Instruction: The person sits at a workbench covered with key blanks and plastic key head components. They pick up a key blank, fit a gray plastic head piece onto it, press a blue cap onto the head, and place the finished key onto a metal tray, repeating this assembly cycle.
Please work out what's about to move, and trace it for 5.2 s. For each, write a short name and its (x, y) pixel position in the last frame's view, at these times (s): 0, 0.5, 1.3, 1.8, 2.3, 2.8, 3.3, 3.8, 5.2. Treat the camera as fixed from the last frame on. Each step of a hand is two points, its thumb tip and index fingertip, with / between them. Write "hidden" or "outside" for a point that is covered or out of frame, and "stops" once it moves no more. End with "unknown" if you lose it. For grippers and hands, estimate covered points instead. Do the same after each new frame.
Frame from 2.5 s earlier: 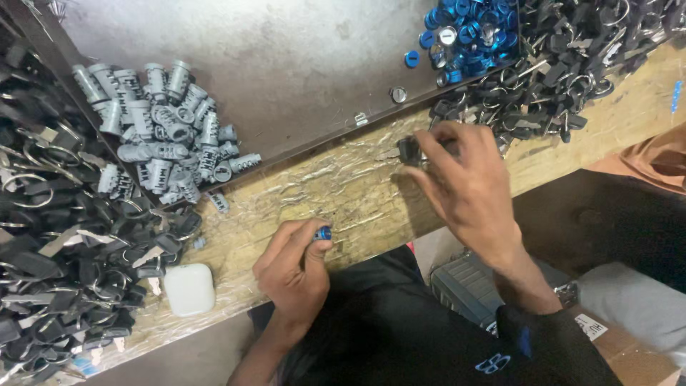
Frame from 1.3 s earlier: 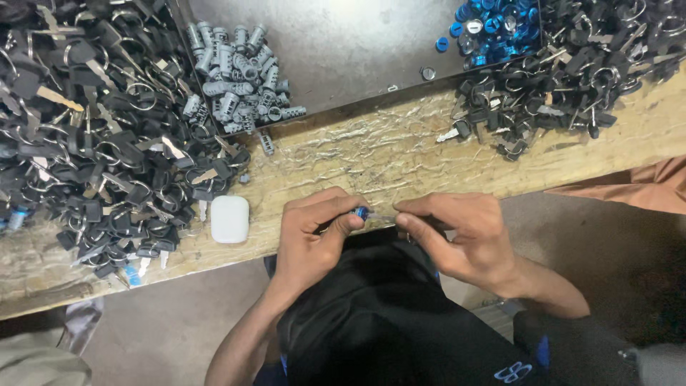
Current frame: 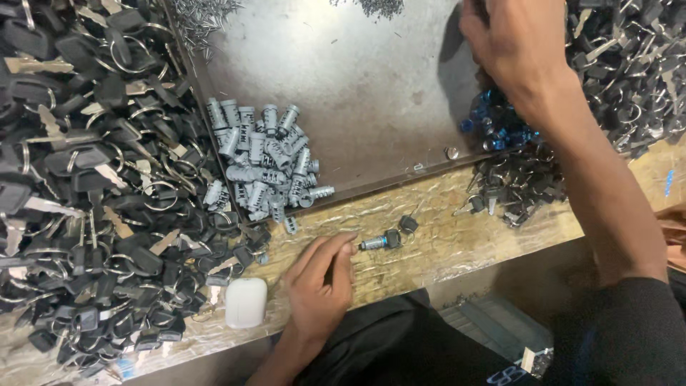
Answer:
tiny metal lock part: hidden (379, 267) (360, 250) (392, 263) (390, 260) (385, 248) (384, 247) (365, 245) (381, 259)
left hand: (346, 247)/(351, 235) (373, 266)/(384, 260) (357, 250)/(360, 253) (382, 267)/(385, 266) (384, 260)/(382, 262) (379, 253)/(377, 251) (379, 251)/(374, 253) (368, 245)/(367, 247) (372, 260)/(382, 256)
right hand: (470, 24)/(473, 23) (396, 267)/(386, 263) (400, 76)/(400, 74) (405, 264)/(401, 263) (400, 256)/(396, 256) (395, 249)/(393, 247) (391, 247)/(390, 247) (432, 62)/(417, 47) (391, 263)/(399, 259)

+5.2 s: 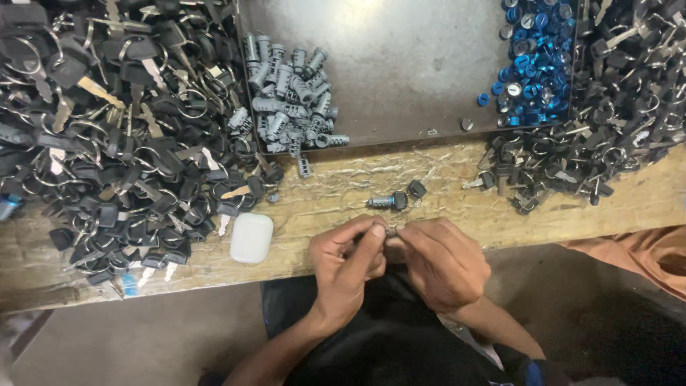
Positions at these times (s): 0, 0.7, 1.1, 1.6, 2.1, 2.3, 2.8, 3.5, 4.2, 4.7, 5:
gray slotted lock cylinder: hidden hidden (367, 84) (424, 212) (403, 234) (399, 238) (386, 243) (382, 249) (396, 267) (361, 229) (361, 227)
round blue cap: (483, 99) (483, 99) (483, 99) (483, 99) (483, 99) (483, 99) (483, 99) (483, 99) (483, 99) (483, 99) (459, 95)
tiny metal lock part: (389, 231) (386, 222) (384, 215) (404, 226) (389, 232) (387, 234) (378, 236) hidden hidden hidden hidden
left hand: (380, 233)/(390, 231) (383, 224)/(387, 225) (382, 218)/(382, 217) (392, 227)/(403, 234) (382, 237)/(389, 242) (384, 234)/(389, 238) (371, 237)/(375, 240) (372, 249)/(365, 253) (410, 280)/(394, 257) (356, 226)/(357, 217) (356, 224)/(357, 213)
right hand: (398, 234)/(406, 226) (399, 200)/(394, 191) (374, 84)/(356, 56) (429, 213)/(429, 194) (403, 245)/(405, 221) (400, 245)/(399, 222) (385, 251)/(388, 226) (382, 252)/(392, 236) (396, 270)/(409, 250) (491, 133)/(493, 118) (465, 115)/(471, 94)

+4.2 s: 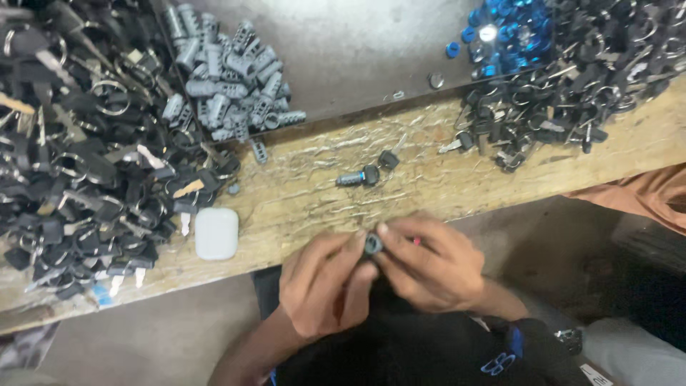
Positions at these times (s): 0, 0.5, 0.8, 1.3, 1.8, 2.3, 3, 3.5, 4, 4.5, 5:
gray lock cylinder with blue cap: (350, 179) (350, 179) (350, 179) (350, 179) (350, 179) (350, 179) (350, 179) (386, 189) (346, 219) (343, 202) hidden
pair of black-headed keys on ring: (379, 167) (379, 167) (379, 167) (379, 167) (379, 167) (379, 167) (388, 178) (397, 200) (363, 236) (355, 221) hidden
gray slotted lock cylinder: (372, 244) (338, 207) (338, 205) (361, 203) (391, 229) (365, 214) (331, 195) (369, 225) (348, 230) hidden hidden
round blue cap: (452, 49) (452, 49) (425, 45) (406, 117) (388, 229) (357, 213) (316, 192) (364, 228) (345, 233) hidden hidden
left hand: (386, 257)/(367, 235) (334, 205)/(333, 196) (333, 203)/(331, 191) (354, 206)/(353, 199) (381, 233)/(382, 224) (396, 226)/(398, 215) (338, 190)/(334, 178) (373, 224)/(374, 210) (355, 229)/(360, 218) (364, 226)/(367, 218) (345, 198)/(345, 213)
right hand: (377, 246)/(384, 225) (470, 86)/(470, 67) (440, 68)/(443, 43) (426, 137)/(427, 130) (404, 219)/(405, 215) (389, 230)/(398, 212) (424, 189)/(411, 163) (422, 197)/(423, 187) (384, 221)/(397, 222) (371, 220)/(384, 221) outside

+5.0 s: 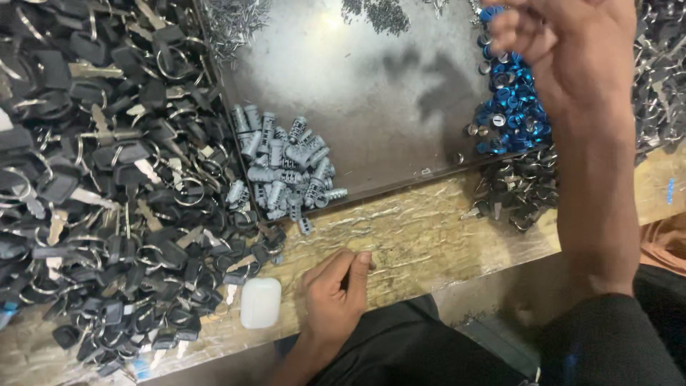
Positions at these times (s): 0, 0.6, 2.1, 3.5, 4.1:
left hand: (366, 254)/(365, 268) (368, 250)/(365, 253) (361, 245)/(361, 244) (364, 242)/(362, 245) (398, 264)/(401, 263)
right hand: (521, 21)/(508, 18) (454, 62)/(459, 58) (422, 82)/(424, 77) (390, 73)/(395, 68) (424, 257)/(411, 264)

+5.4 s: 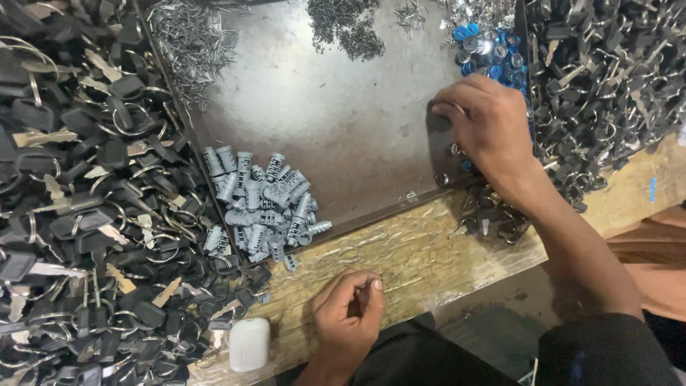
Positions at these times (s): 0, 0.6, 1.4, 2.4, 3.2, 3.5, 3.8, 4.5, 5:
gray slotted lock cylinder: hidden hidden hidden (368, 179) (339, 113) (390, 272) (392, 285) (388, 298) (344, 274)
tiny metal lock part: (378, 281) (387, 277) (369, 270) (358, 272) (348, 263) (368, 285) (381, 283) hidden hidden
left hand: (378, 281)/(375, 282) (375, 269)/(383, 267) (367, 272)/(372, 265) (355, 275)/(360, 278) (348, 267)/(352, 269) (359, 288)/(374, 291) (371, 288)/(379, 293) (391, 305)/(381, 299) (339, 271)/(339, 265)
right hand: (444, 109)/(436, 98) (394, 291)/(402, 281) (385, 280)/(374, 272) (376, 200)/(367, 183) (345, 123)/(325, 96) (395, 275)/(395, 253) (398, 289)/(394, 271) (390, 301)/(395, 286) (468, 106)/(473, 93)

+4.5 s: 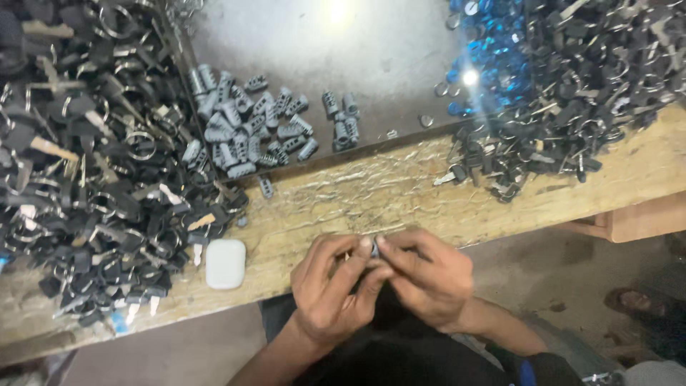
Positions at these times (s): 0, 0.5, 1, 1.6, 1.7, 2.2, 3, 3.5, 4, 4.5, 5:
gray slotted lock cylinder: (374, 248) (342, 234) (357, 239) (336, 231) (336, 233) (345, 278) (361, 248) (354, 238) (330, 239) (335, 240) (341, 213)
round blue cap: hidden hidden (414, 101) (392, 111) (373, 186) (355, 265) (364, 245) (357, 235) (338, 237) (340, 237) (348, 212)
pair of black-headed keys on ring: hidden hidden hidden hidden hidden (515, 193) (512, 199) (432, 231) (362, 243) (346, 244) (373, 220)
left hand: (375, 254)/(364, 244) (337, 231)/(338, 225) (355, 241)/(354, 234) (333, 228)/(331, 221) (333, 232)/(330, 224) (345, 264)/(340, 251) (361, 244)/(361, 235) (356, 233)/(364, 232) (341, 240)/(344, 230) (333, 241)/(334, 225) (345, 217)/(353, 203)
right hand: (380, 256)/(383, 238) (475, 62)/(480, 47) (427, 94)/(424, 83) (413, 136)/(401, 113) (396, 200)/(383, 181) (372, 281)/(372, 259) (485, 225)/(512, 205) (424, 242)/(424, 218) (378, 248)/(376, 218) (351, 258)/(347, 214) (401, 224)/(392, 198)

